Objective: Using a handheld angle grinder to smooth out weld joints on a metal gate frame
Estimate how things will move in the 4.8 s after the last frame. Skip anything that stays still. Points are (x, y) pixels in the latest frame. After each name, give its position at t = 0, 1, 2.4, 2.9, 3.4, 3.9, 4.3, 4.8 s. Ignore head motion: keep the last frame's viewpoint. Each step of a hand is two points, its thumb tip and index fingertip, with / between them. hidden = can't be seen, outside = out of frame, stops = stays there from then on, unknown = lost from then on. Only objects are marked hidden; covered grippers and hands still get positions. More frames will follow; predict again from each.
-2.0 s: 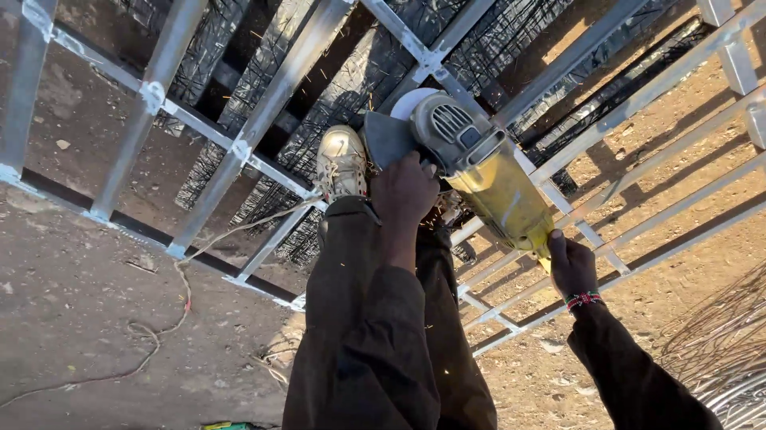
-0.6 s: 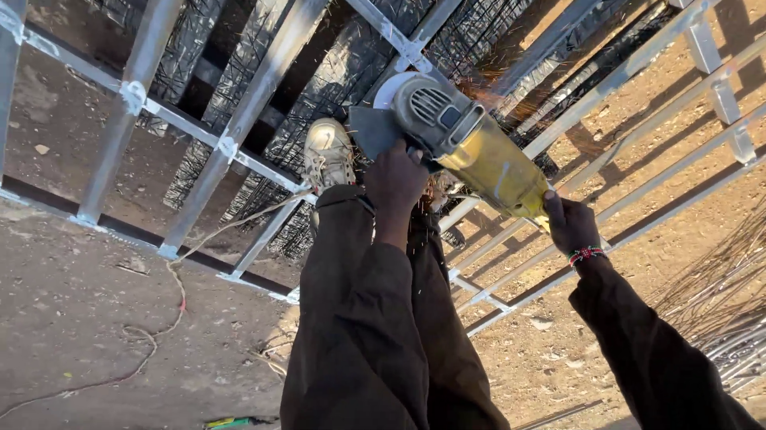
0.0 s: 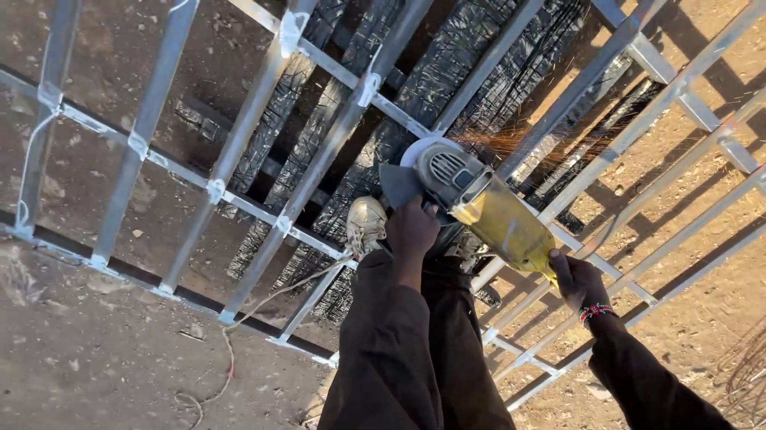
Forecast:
yellow angle grinder: (481, 203) (584, 65) (640, 39) (642, 24) (654, 28) (676, 9) (672, 4) outside
left hand: (433, 203)/(419, 197) (544, 52)/(530, 61) (581, 44)/(564, 53) (581, 33)/(570, 41) (591, 42)/(583, 42) (603, 34)/(595, 37) (603, 31)/(593, 32) (599, 32)/(592, 29)
right hand: (552, 250)/(548, 270) (665, 130)/(652, 170) (741, 100)/(719, 134) (752, 89)/(764, 139) outside/(742, 140) outside outside outside

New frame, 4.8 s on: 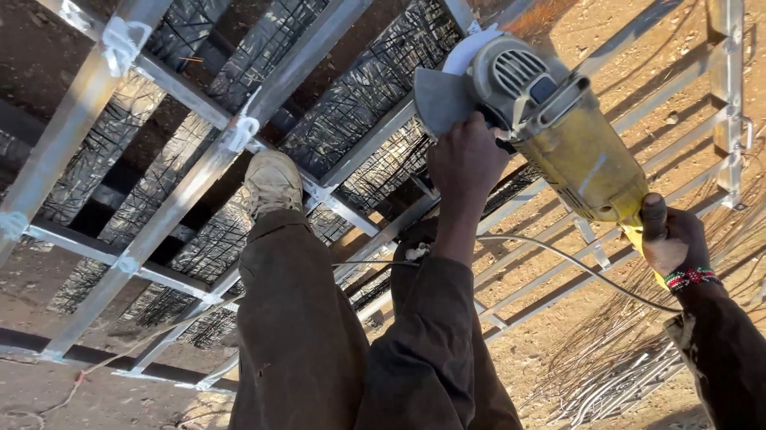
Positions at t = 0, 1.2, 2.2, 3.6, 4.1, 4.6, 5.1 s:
yellow angle grinder: (555, 123) (530, 16) (519, 42) (545, 151) (563, 136) (520, 155) (517, 157)
left hand: (489, 144)/(483, 140) (465, 63)/(453, 65) (446, 66)/(437, 62) (492, 152)/(485, 154) (506, 154)/(496, 152) (488, 140)/(479, 146) (482, 147)/(467, 145)
right hand: (649, 198)/(661, 248) (653, 75)/(650, 119) (620, 105)/(617, 158) (610, 231)/(611, 259) (667, 199)/(670, 242) (582, 234)/(561, 266) (562, 242)/(543, 274)

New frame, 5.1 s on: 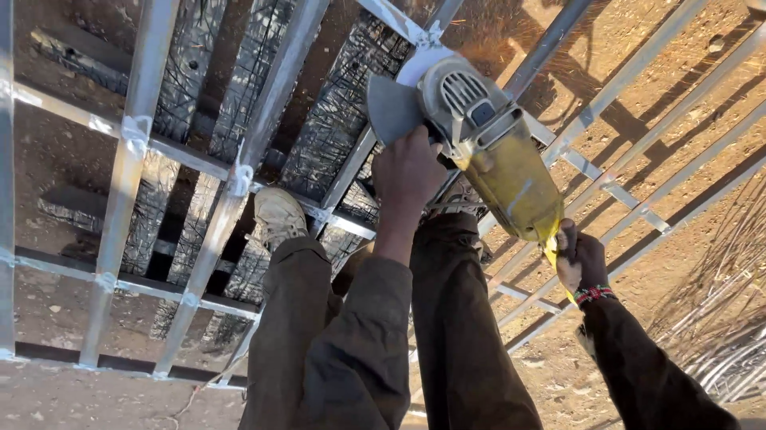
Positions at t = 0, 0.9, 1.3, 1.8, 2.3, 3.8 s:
yellow angle grinder: (491, 146) (532, 112) (549, 99) (539, 96) (529, 93) (484, 137)
left hand: (439, 149)/(427, 149) (472, 143)/(460, 147) (479, 142)/(469, 141) (477, 142)/(468, 141) (467, 139)/(453, 135) (438, 130)/(421, 132)
right hand: (566, 221)/(558, 255) (663, 164)/(691, 208) (695, 129)/(699, 149) (686, 133)/(708, 171) (671, 125)/(712, 164) (539, 217)/(519, 248)

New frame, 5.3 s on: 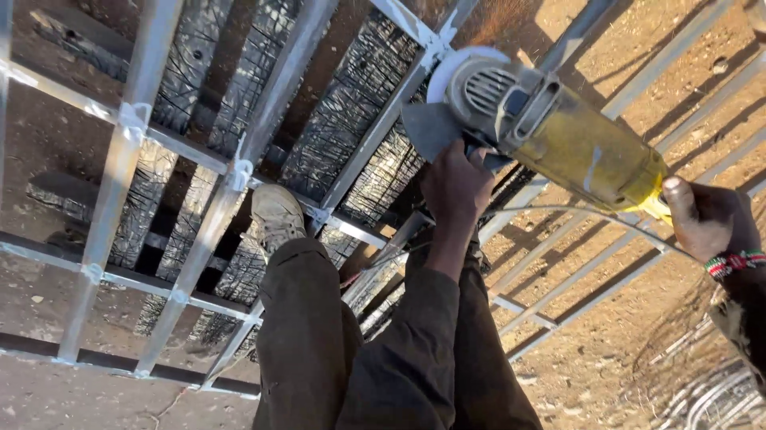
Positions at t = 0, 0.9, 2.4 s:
yellow angle grinder: (545, 129) (486, 165) (479, 157)
left hand: (480, 156)/(473, 159) (431, 177)/(421, 173) (416, 146)/(411, 140)
right hand: (665, 188)/(693, 228) (584, 220)/(590, 257) (534, 238)/(521, 277)

